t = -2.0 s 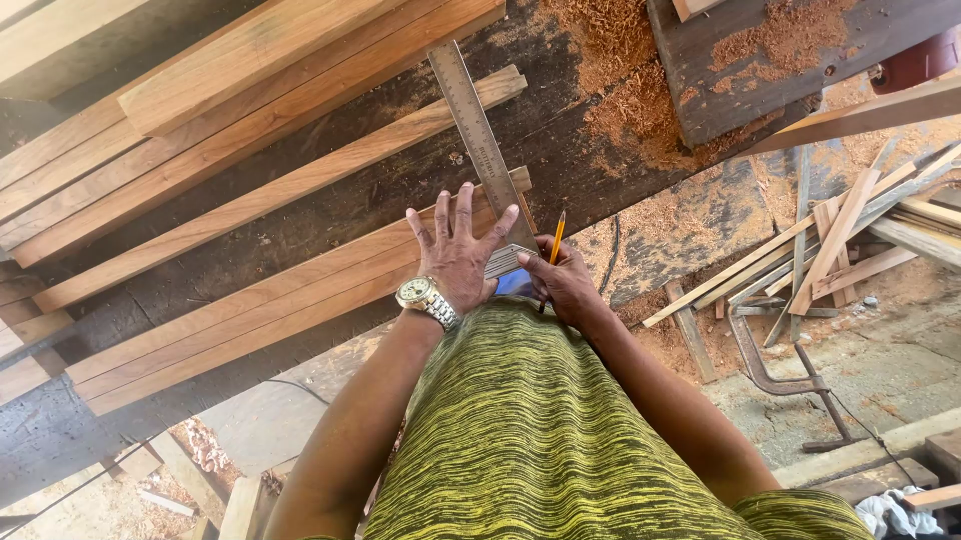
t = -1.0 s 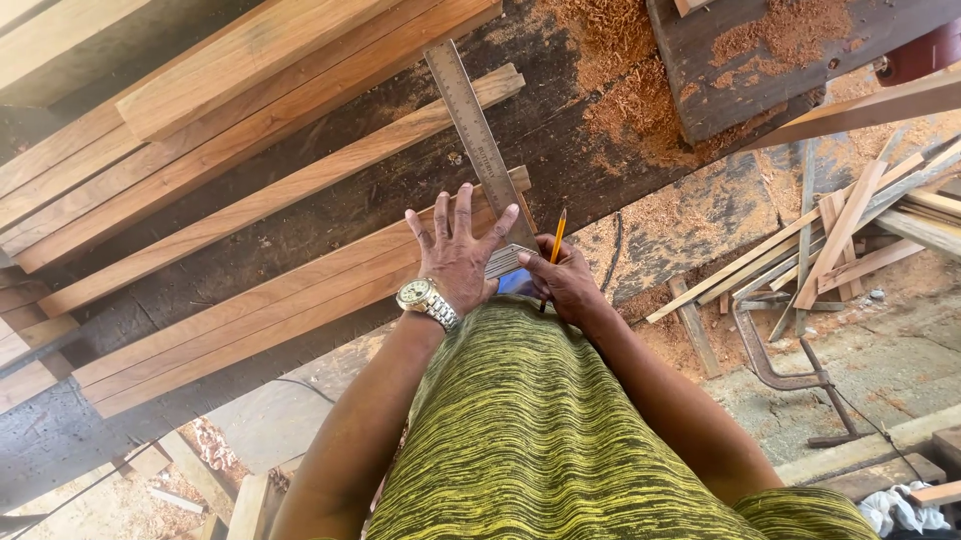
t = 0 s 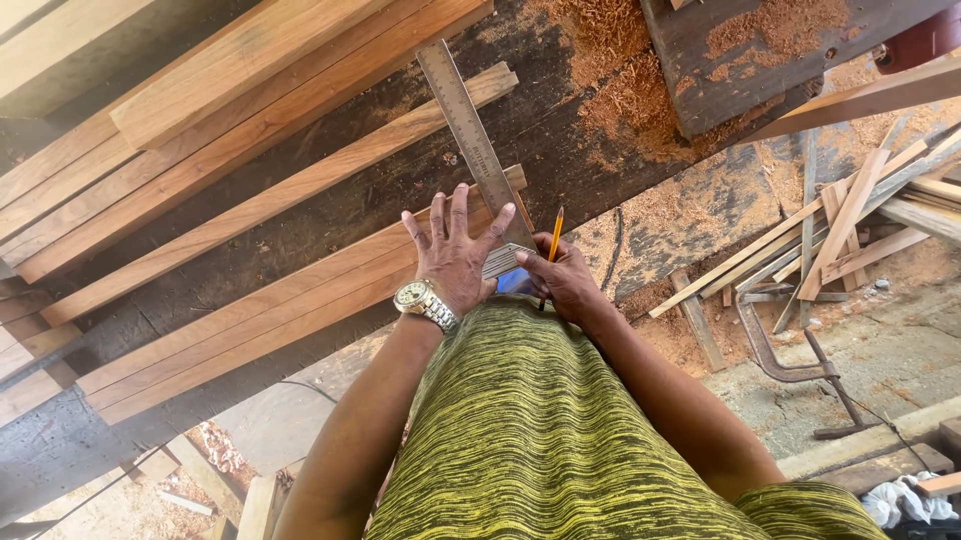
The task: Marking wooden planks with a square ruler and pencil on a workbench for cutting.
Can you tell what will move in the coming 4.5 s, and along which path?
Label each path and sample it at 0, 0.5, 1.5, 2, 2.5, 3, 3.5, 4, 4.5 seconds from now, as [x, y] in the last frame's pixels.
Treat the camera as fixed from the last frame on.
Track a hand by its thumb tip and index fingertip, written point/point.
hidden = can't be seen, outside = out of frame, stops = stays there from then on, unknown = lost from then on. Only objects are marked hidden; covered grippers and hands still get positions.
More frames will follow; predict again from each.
yellow pencil: [554, 245] [553, 245] [584, 204] [543, 224] [543, 219] [560, 248] [578, 249] [551, 211] [584, 257]
right hand: [521, 255]/[522, 250] [520, 256]/[522, 251] [558, 207]/[571, 192] [526, 216]/[524, 192] [527, 215]/[518, 189] [539, 245]/[536, 220] [556, 243]/[549, 229] [529, 207]/[523, 184] [560, 250]/[577, 281]

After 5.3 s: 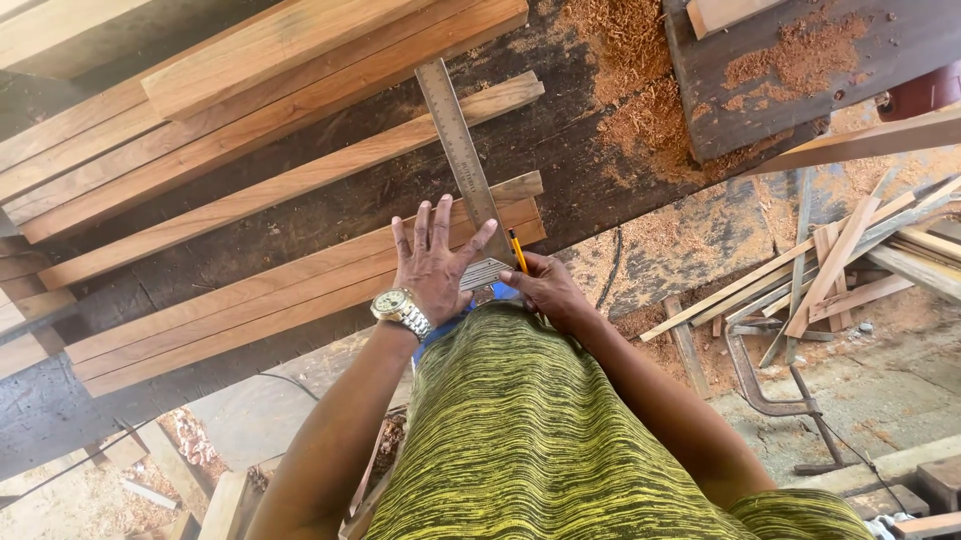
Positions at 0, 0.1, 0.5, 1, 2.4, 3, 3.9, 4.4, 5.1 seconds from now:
yellow pencil: [521, 260] [519, 260] [519, 259] [521, 261] [575, 239] [531, 222] [535, 242] [551, 273] [536, 216]
right hand: [503, 275]/[499, 273] [498, 277]/[495, 271] [499, 277]/[497, 271] [502, 277]/[498, 271] [566, 225]/[555, 227] [521, 223]/[518, 204] [527, 248]/[521, 226] [540, 273]/[537, 258] [528, 216]/[521, 200]

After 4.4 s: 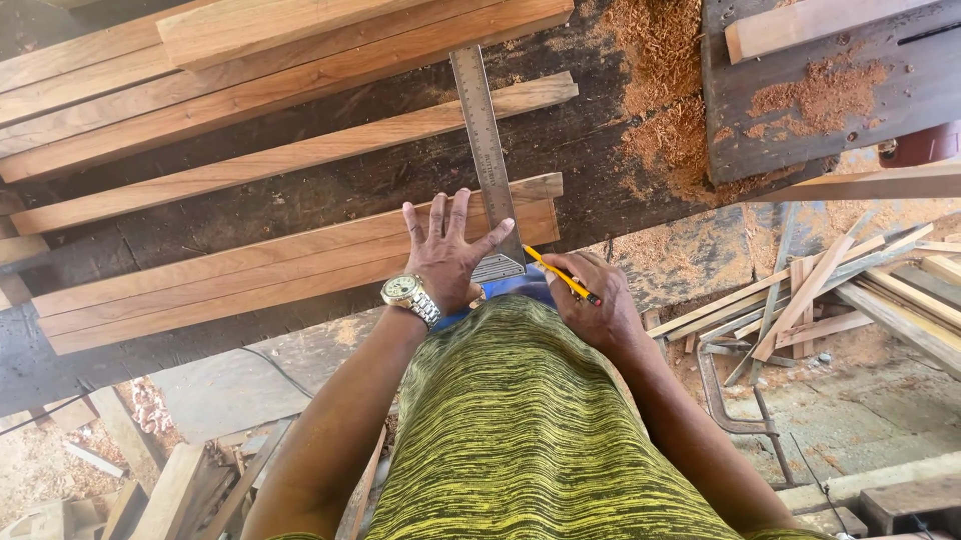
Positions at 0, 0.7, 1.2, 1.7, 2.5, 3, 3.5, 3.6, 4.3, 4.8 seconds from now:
metal try square: [488, 153] [488, 152] [489, 152] [490, 148] [442, 194] [446, 219] [446, 205] stops
yellow pencil: [562, 276] [554, 217] [560, 256] [548, 264] [545, 294] [640, 255] [631, 255] [628, 253] [622, 248] [618, 247]
left hand: [483, 298]/[512, 225] [484, 293]/[514, 224] [479, 297]/[515, 224] [488, 300]/[516, 221] [465, 227]/[462, 201] [441, 242]/[445, 190] [434, 223]/[451, 181] stops
right hand: [551, 275]/[548, 260] [547, 216]/[540, 200] [552, 261]/[546, 243] [532, 260]/[534, 264] [515, 301]/[512, 298] [620, 235]/[601, 237] [611, 236]/[598, 236] [609, 234]/[595, 238] [603, 231]/[592, 235] [599, 229]/[587, 237]

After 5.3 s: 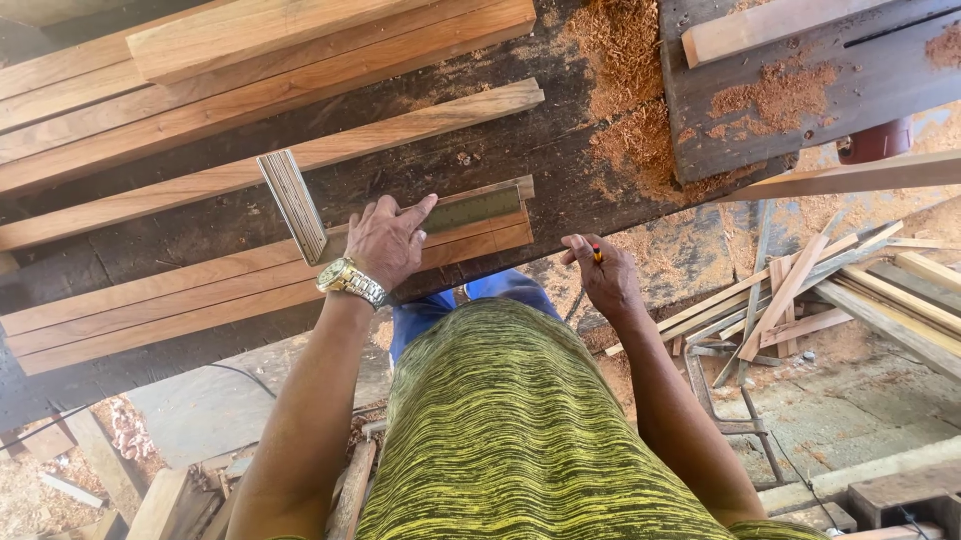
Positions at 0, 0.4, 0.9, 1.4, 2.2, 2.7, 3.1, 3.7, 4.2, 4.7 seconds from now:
yellow pencil: [595, 253] [596, 252] [599, 249] [597, 251] [558, 257] [555, 255] [555, 254] [553, 247] [549, 242] [552, 240]
right hand: [576, 237]/[567, 242] [576, 235]/[565, 241] [579, 234]/[569, 241] [607, 225]/[582, 232] [538, 242]/[537, 229] [537, 241]/[536, 227] [536, 241]/[535, 227] [536, 236]/[535, 225] [530, 228]/[532, 221] [530, 225]/[535, 222]

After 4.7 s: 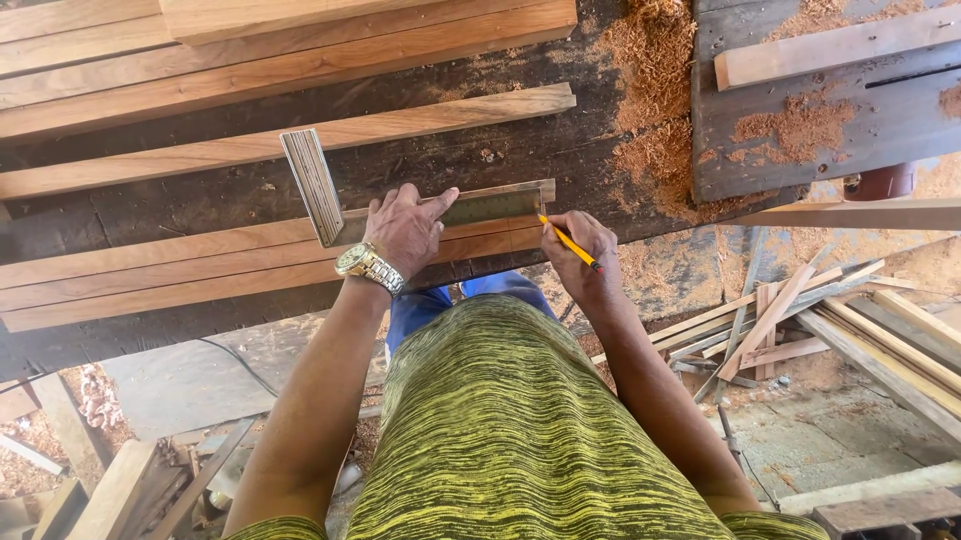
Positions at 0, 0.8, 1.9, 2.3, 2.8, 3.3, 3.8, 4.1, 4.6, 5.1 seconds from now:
yellow pencil: [569, 243] [573, 238] [563, 274] [563, 273] [563, 273] [559, 269] [556, 265] stops
right hand: [549, 226]/[554, 224] [549, 222]/[558, 230] [538, 255]/[540, 238] [539, 255]/[538, 236] [538, 256]/[538, 238] [537, 254]/[535, 235] [533, 247]/[534, 227] stops

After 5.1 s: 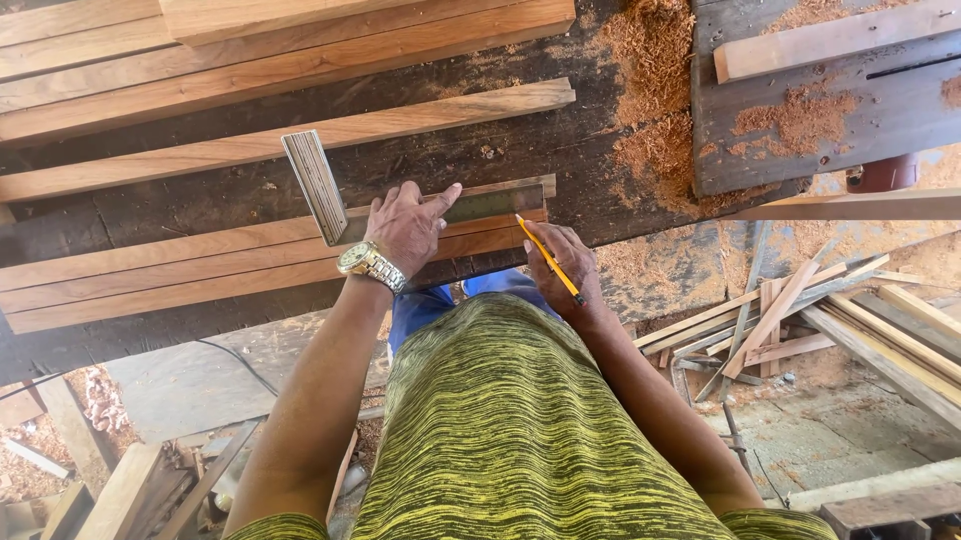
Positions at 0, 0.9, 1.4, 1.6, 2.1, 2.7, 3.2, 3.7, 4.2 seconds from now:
yellow pencil: [551, 260] [551, 259] [550, 258] [550, 259] [551, 258] [550, 258] [552, 258] [564, 263] [594, 260]
right hand: [528, 243]/[528, 221] [530, 243]/[528, 221] [530, 244]/[528, 222] [531, 243]/[529, 222] [530, 241]/[529, 221] [529, 242]/[528, 222] [531, 242]/[529, 221] [546, 241]/[543, 225] [572, 236]/[571, 222]

